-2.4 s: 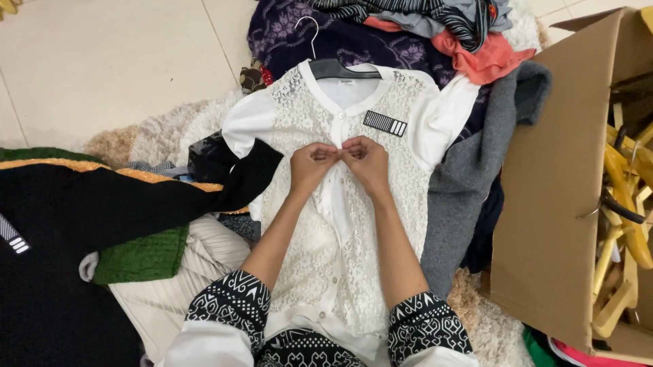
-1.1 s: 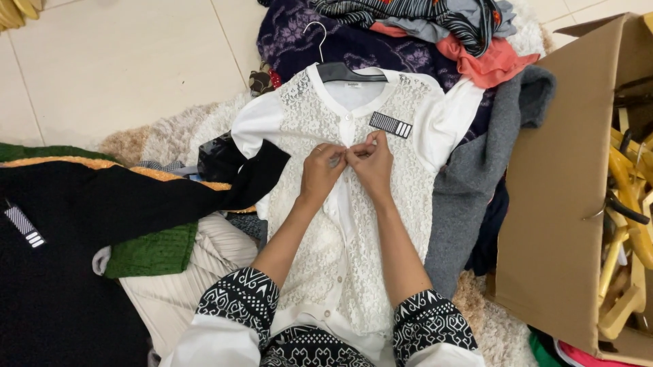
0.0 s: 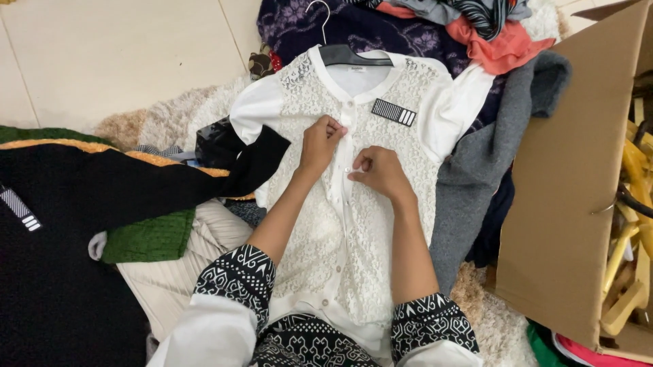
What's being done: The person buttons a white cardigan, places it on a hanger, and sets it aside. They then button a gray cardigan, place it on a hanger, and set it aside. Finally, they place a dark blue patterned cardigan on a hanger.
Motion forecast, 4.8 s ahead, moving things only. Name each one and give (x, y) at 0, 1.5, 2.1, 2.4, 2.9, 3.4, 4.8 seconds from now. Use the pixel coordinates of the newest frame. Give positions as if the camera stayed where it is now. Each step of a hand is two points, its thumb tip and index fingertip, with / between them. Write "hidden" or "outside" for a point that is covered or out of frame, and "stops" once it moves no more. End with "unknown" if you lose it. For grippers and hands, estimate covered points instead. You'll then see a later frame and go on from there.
left hand: (345, 128)/(340, 131) (344, 170)/(337, 172) (332, 172)/(337, 168) (339, 172)/(337, 168) (341, 172)/(339, 169) (336, 167)/(338, 167) (335, 207)/(334, 205)
right hand: (354, 178)/(355, 169) (341, 173)/(344, 168) (341, 172)/(346, 161) (340, 169)/(345, 160) (347, 167)/(358, 152) (346, 170)/(361, 152) (353, 211)/(348, 199)

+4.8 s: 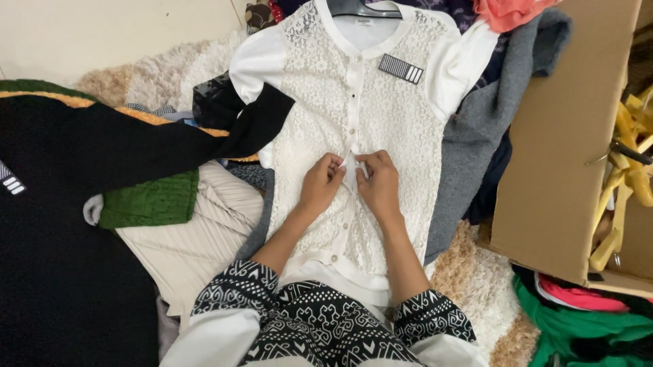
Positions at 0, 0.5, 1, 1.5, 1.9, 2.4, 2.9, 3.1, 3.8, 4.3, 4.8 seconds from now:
right hand: (361, 171)/(356, 160) (359, 170)/(354, 163) (347, 175)/(346, 168) (351, 177)/(351, 167) (353, 171)/(351, 167) (353, 169)/(351, 166) (353, 168)/(352, 166) (352, 167)/(351, 164) (352, 167)/(352, 163) (348, 165)/(349, 165) (350, 161)/(349, 163)

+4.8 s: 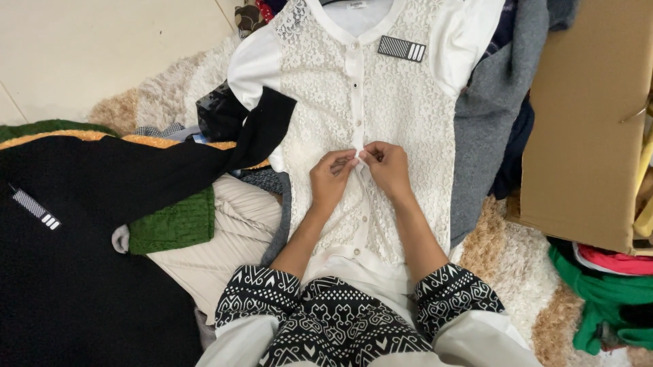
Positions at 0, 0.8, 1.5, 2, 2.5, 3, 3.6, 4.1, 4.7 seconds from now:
white lace cardigan: (359, 129) (355, 131) (359, 128) (358, 137) (352, 152) (352, 150) (349, 140) (350, 161) (350, 176)
black plastic hanger: outside outside outside outside outside outside outside (353, 41) outside
left hand: (357, 160)/(354, 150) (349, 151)/(348, 151) (378, 189)/(361, 145) (296, 175)/(270, 168) (251, 178)/(250, 180) (265, 95)/(261, 98) (262, 35)/(256, 43) (235, 48)/(230, 54) (277, 74)/(248, 12)
right hand: (360, 153)/(360, 154) (356, 172)/(367, 152) (397, 179)/(391, 164) (419, 161)/(457, 145) (431, 171)/(453, 160) (428, 45)/(435, 34) (419, 31)/(435, 10) (370, 44)/(381, 40) (369, 14)/outside

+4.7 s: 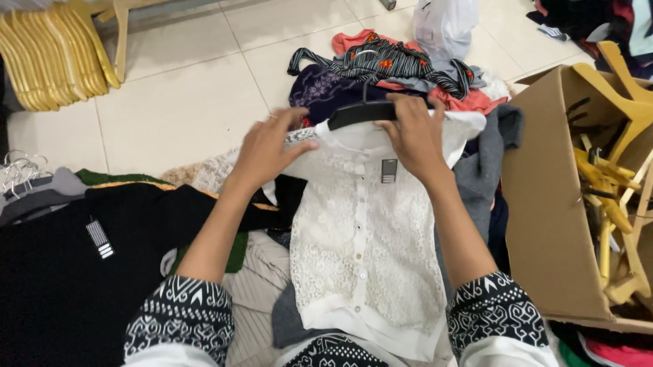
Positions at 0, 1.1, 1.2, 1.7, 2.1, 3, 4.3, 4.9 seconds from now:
white lace cardigan: (361, 224) (356, 227) (355, 229) (350, 223) (348, 219) (343, 228) (372, 146) (375, 149)
black plastic hanger: (362, 111) (341, 112) (343, 121) (309, 99) (296, 98) (330, 112) (451, 37) (447, 34)
left hand: (319, 145)/(307, 112) (283, 142)/(284, 130) (286, 147)/(286, 135) (255, 137)/(251, 125) (245, 141)/(241, 126) (270, 140)/(268, 129) (266, 195)/(263, 186) (305, 200)/(296, 201)
right hand: (378, 121)/(388, 103) (415, 105)/(417, 114) (438, 98)/(438, 106) (442, 104)/(447, 91) (442, 107)/(435, 115) (401, 125)/(407, 118) (482, 75)/(497, 98) (485, 83)/(496, 104)

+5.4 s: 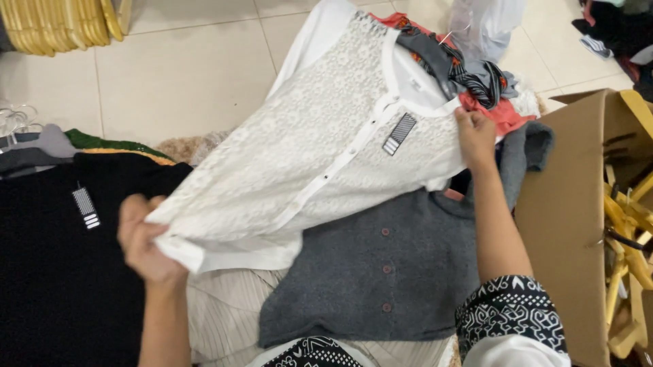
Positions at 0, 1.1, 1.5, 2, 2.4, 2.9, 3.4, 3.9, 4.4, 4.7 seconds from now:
white lace cardigan: (332, 158) (18, 304) (11, 289) (5, 307) outside outside (56, 310) outside (151, 216) (151, 216)
black plastic hanger: (432, 56) outside (30, 141) (43, 145) (43, 145) (43, 145) (43, 145) (43, 145) (43, 145) hidden
gray knit cardigan: (386, 265) (386, 265) (386, 265) (386, 265) (386, 265) (386, 265) (386, 265) (386, 265) (386, 265) (381, 231)
right hand: (461, 109)/(460, 121) (79, 118)/(102, 124) (92, 142)/(112, 140) (120, 342)/(122, 336) (96, 363)/(83, 343) outside (279, 232)/(263, 197) (203, 331)/(200, 302) (350, 216)/(355, 207) (424, 194)/(434, 185)

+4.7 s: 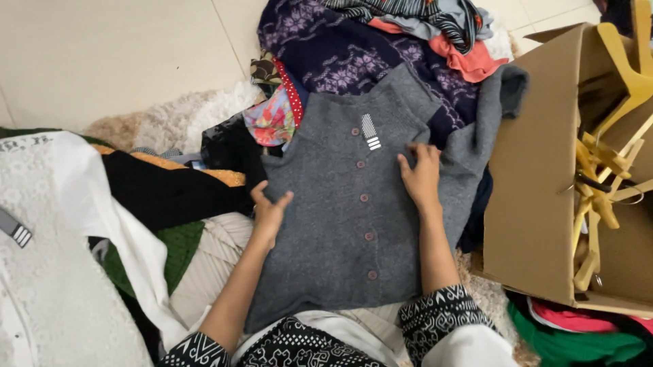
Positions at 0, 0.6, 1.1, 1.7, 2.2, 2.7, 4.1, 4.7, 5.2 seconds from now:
gray knit cardigan: (357, 204) (352, 204) (358, 194) (340, 166) (342, 164) (335, 187) (329, 191) stops
left hand: (288, 197)/(266, 185) (304, 173)/(296, 167) (286, 154)/(290, 137) (279, 175)/(260, 141) (251, 249)/(262, 219) (205, 267)/(200, 232) (334, 122)/(328, 113) (331, 118)/(328, 114) (326, 120)/(328, 116)
right hand: (399, 157)/(408, 146) (406, 133)/(418, 133) (441, 105)/(444, 106) (385, 120)/(400, 88) (443, 194)/(463, 191) (446, 242)/(467, 258) (343, 121)/(339, 116) (336, 118)/(336, 117) (333, 121)/(333, 120)

